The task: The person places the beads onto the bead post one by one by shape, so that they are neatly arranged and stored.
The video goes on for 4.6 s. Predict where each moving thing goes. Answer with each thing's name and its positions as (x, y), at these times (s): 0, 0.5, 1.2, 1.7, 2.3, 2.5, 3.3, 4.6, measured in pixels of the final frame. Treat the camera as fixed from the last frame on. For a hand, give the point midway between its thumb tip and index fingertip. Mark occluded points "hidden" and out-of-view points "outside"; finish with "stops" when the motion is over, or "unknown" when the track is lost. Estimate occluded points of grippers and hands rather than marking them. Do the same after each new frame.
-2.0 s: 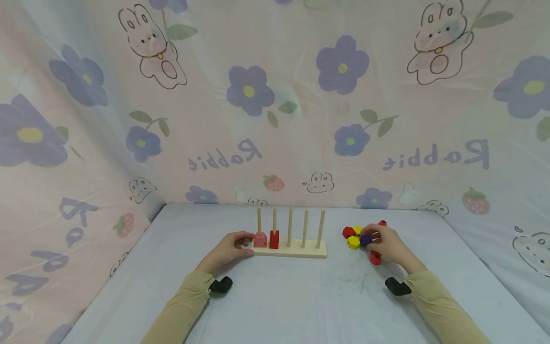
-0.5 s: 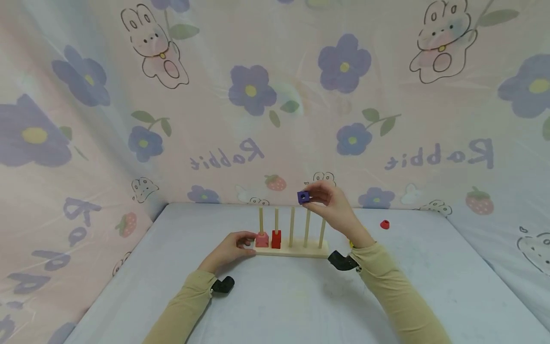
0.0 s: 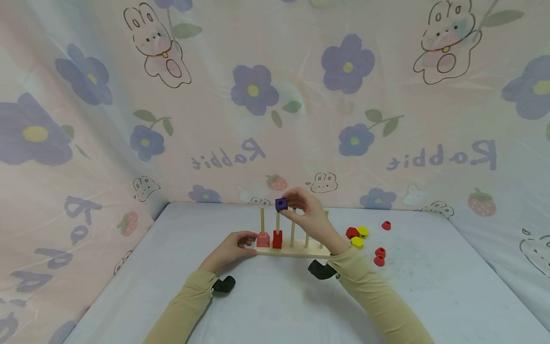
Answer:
purple square bead: (282, 204) (277, 207) (278, 215) (277, 231) stops
right hand: (285, 205) (280, 208) (281, 215) (281, 230) (292, 237) (301, 243) (355, 243) (359, 243)

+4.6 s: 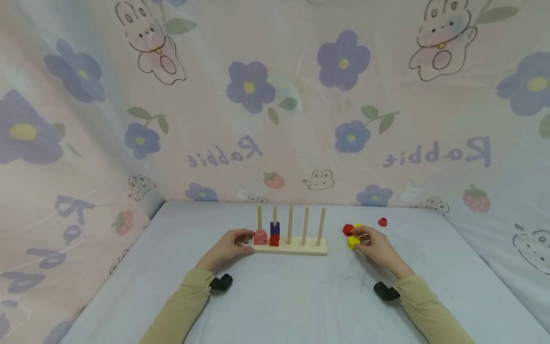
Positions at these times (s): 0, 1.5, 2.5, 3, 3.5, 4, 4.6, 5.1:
yellow hexagonal bead: (353, 242) (349, 246) (336, 208) (303, 202) (292, 203) (290, 205) (290, 218) (289, 235)
right hand: (356, 240) (352, 248) (340, 209) (306, 202) (295, 203) (294, 204) (295, 217) (294, 235)

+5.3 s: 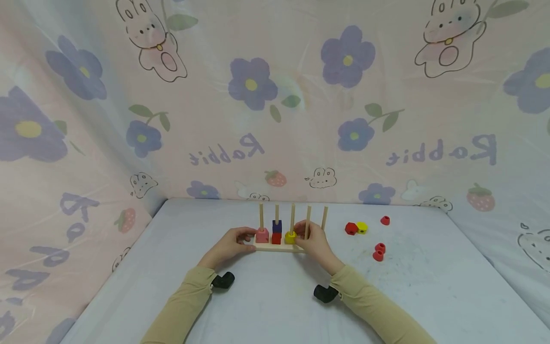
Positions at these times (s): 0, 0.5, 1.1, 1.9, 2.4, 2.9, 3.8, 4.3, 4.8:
yellow hexagonal bead: (362, 227) (362, 227) (362, 227) (362, 227) (362, 228) (361, 229) (361, 233) (359, 230) (353, 206)
right hand: (297, 236) (304, 237) (332, 245) (367, 225) (365, 229) (365, 229) (363, 235) (364, 230) (356, 206)

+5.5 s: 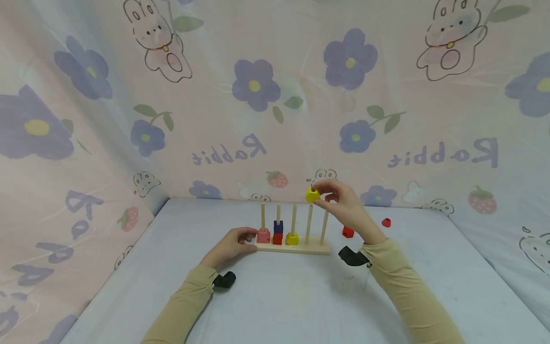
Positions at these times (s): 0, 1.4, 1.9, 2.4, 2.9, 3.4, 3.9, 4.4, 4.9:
yellow hexagonal bead: (313, 196) (295, 207) (294, 218) (294, 230) stops
right hand: (316, 196) (297, 207) (299, 218) (299, 230) (305, 230) (323, 240) (350, 234) (354, 228) (351, 232)

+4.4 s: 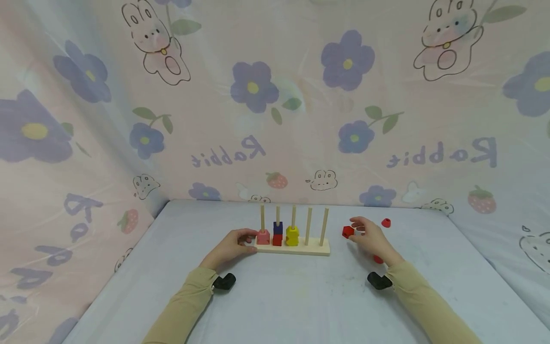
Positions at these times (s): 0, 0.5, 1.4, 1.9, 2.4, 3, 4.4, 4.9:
red hexagonal bead: (348, 231) (347, 232) (344, 234) (342, 204) (312, 199) (297, 202) (293, 217) (293, 224)
right hand: (354, 229) (351, 232) (346, 234) (343, 205) (314, 200) (298, 203) (297, 212) (298, 220)

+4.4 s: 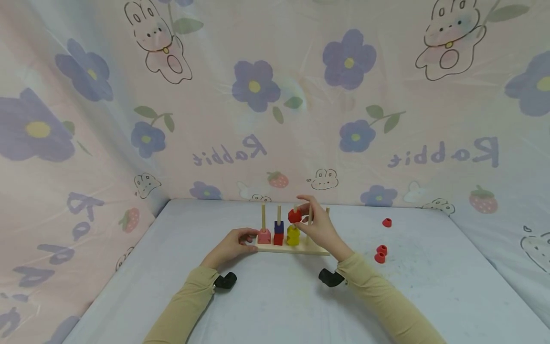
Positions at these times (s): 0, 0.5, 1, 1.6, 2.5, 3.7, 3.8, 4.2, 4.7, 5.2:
small red cone bead: (380, 258) (380, 258) (380, 258) (380, 258) (380, 257) (370, 245) (368, 239) (351, 212) (324, 201) (312, 205)
right hand: (298, 212) (299, 220) (305, 226) (348, 243) (378, 251) (373, 247) (370, 243) (353, 214) (327, 202) (314, 207)

